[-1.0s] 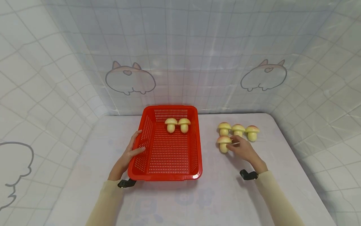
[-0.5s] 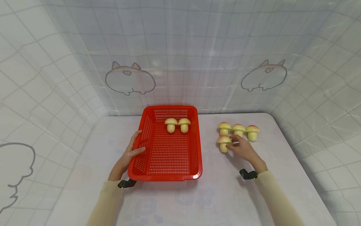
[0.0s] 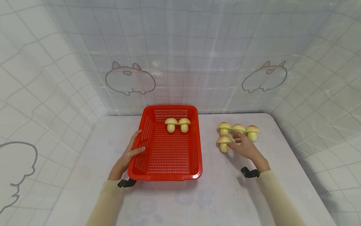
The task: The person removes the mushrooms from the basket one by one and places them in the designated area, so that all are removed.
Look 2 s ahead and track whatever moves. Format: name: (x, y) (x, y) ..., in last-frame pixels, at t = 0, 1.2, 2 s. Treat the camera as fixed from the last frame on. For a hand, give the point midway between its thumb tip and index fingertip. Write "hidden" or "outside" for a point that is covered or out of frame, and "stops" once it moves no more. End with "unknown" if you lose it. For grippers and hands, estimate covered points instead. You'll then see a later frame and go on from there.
right hand: (226, 139) (191, 117) (169, 117)

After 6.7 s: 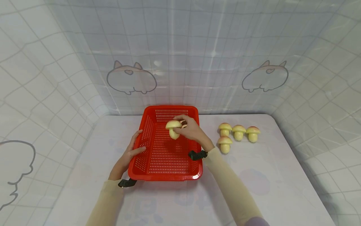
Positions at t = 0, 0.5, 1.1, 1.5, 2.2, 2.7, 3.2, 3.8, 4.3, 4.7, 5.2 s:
yellow toy mushroom with red-tinted cap: (174, 128) (183, 126) (200, 127) (210, 127) (226, 124) (235, 127) (241, 134) (241, 139) stops
right hand: (168, 125) (179, 124) (199, 126) (209, 128) (227, 128) (236, 131) (242, 135) (242, 140) (241, 141) stops

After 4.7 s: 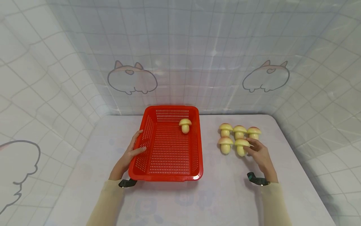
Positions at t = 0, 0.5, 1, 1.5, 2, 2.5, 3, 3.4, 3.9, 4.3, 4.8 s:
right hand: (242, 143) (241, 143) (241, 142) (241, 143) (243, 142) (243, 136) (231, 126) (218, 121) (200, 118) (187, 119) (174, 119)

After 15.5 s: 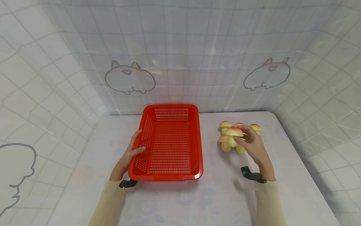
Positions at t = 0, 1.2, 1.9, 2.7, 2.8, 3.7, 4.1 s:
yellow toy mushroom with red-tinted cap: (234, 135) (249, 142) (254, 144) (258, 145) stops
right hand: (232, 133) (249, 141) (254, 143) stops

